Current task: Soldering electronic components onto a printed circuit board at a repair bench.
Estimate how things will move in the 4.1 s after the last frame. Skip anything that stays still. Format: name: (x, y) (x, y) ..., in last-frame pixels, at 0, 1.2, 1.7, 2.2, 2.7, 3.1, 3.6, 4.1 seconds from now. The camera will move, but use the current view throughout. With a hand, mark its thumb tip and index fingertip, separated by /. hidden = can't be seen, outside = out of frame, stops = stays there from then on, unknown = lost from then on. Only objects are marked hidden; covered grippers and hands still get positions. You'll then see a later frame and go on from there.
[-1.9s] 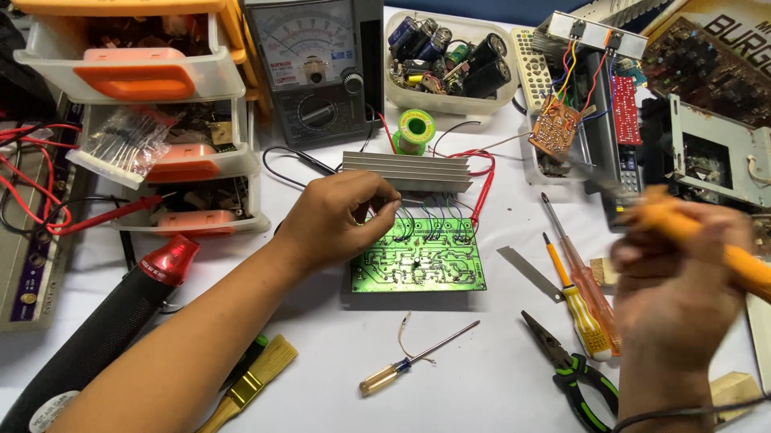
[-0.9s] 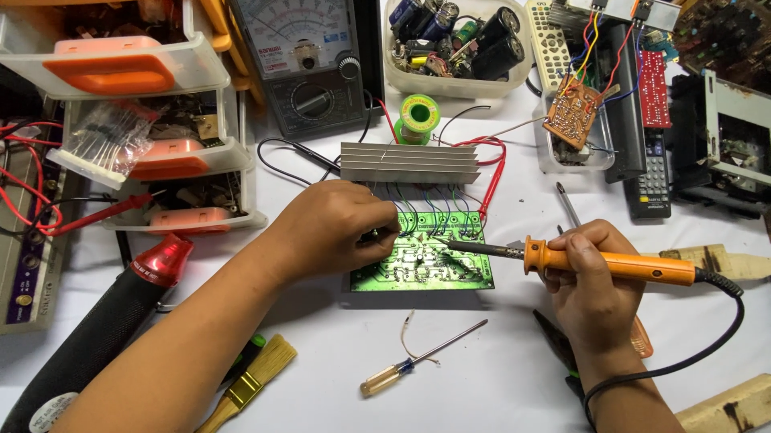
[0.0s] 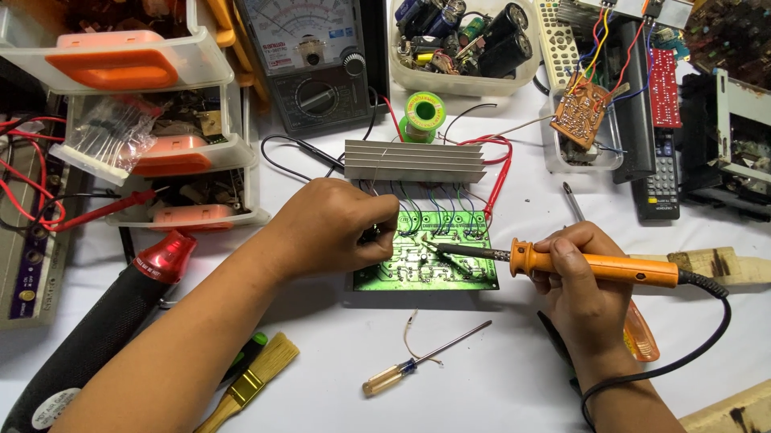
right hand: (561, 244)/(548, 257) (553, 247)/(541, 255) (550, 252)/(539, 255) (551, 254)/(540, 257) (550, 255)/(539, 257) (549, 254)/(540, 257) (555, 253)/(544, 258) (559, 256)/(546, 260)

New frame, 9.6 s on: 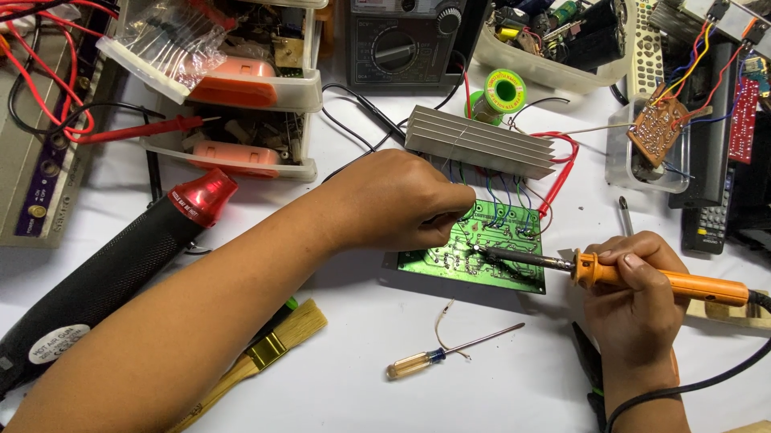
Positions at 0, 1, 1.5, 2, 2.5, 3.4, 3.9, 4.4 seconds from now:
orange soldering iron: (620, 277) (629, 277) (651, 279) (685, 287) (755, 292) outside (744, 360) (674, 377)
green circuit board with wired heat sink: (472, 244) (472, 244) (472, 244) (472, 244) (472, 244) (495, 238) (524, 233) (524, 233)
piece of solder wire: (464, 232) (466, 231) (466, 217) (466, 174) (472, 169) (469, 203) (491, 218) (515, 220)
left hand: (438, 219)/(438, 212) (437, 218)/(437, 213) (444, 209)/(445, 209) (453, 164)/(448, 158) (449, 172)/(450, 162) (454, 209)/(455, 207) (477, 222)/(479, 216) (503, 221)/(510, 218)
right hand: (627, 263)/(610, 265) (635, 266)/(619, 267) (658, 263)/(636, 264) (712, 271)/(674, 274) outside/(759, 282) outside outside/(742, 324) (686, 370)/(665, 358)

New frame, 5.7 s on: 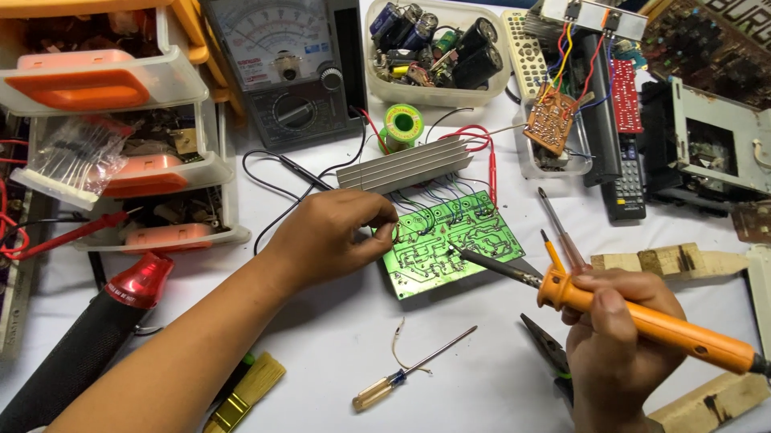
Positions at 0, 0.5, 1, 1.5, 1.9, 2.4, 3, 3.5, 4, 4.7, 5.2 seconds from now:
orange soldering iron: (602, 307) (548, 281) (542, 281) (539, 286) (538, 287) (539, 287) (543, 291) (530, 290) stops
left hand: (386, 228)/(390, 223) (379, 231)/(375, 228) (380, 231)/(375, 231) (383, 230)/(378, 228) (383, 229)/(381, 228) (383, 229)/(380, 228) (377, 231)/(378, 228) (377, 233)/(375, 233) stops
right hand: (604, 296)/(591, 290) (548, 268)/(535, 270) (539, 273)/(527, 270) (535, 278)/(523, 272) (535, 278)/(523, 272) (534, 279)/(522, 273) (542, 282)/(531, 276) (530, 282)/(517, 274) stops

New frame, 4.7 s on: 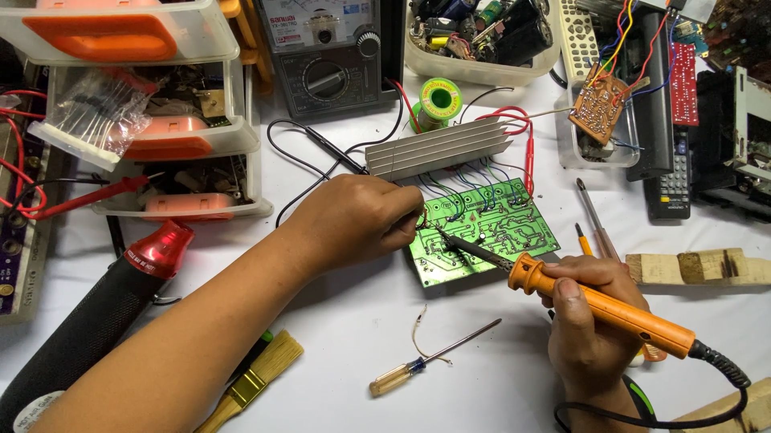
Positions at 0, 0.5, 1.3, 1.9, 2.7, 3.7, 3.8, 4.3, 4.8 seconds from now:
orange soldering iron: (566, 292) (566, 292) (565, 293) (570, 294) (564, 293) (581, 299) (577, 298) stops
right hand: (566, 283)/(554, 273) (567, 282)/(553, 272) (564, 283)/(554, 273) (571, 285)/(558, 275) (563, 283)/(552, 273) (582, 290)/(568, 279) (579, 289)/(565, 278) stops

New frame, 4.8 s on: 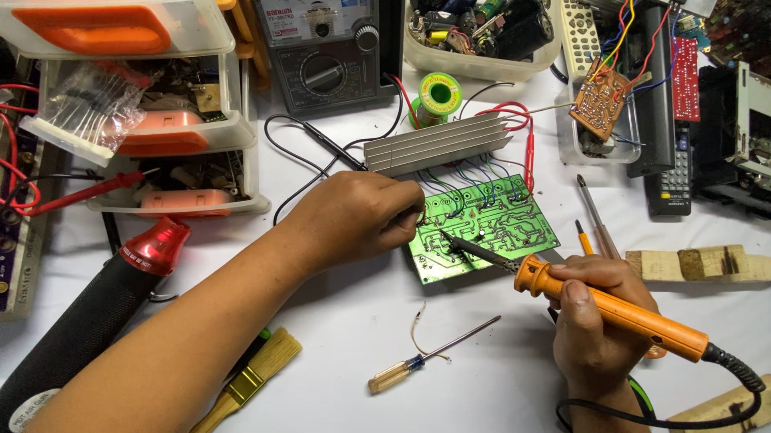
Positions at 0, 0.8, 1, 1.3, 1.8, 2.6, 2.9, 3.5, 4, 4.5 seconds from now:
orange soldering iron: (575, 295) (585, 294) (588, 296) (590, 297) (593, 300) (586, 299) stops
right hand: (576, 286)/(562, 274) (586, 286)/(574, 276) (589, 288)/(576, 277) (591, 291)/(576, 279) (593, 293)/(578, 280) (589, 294)/(573, 280) stops

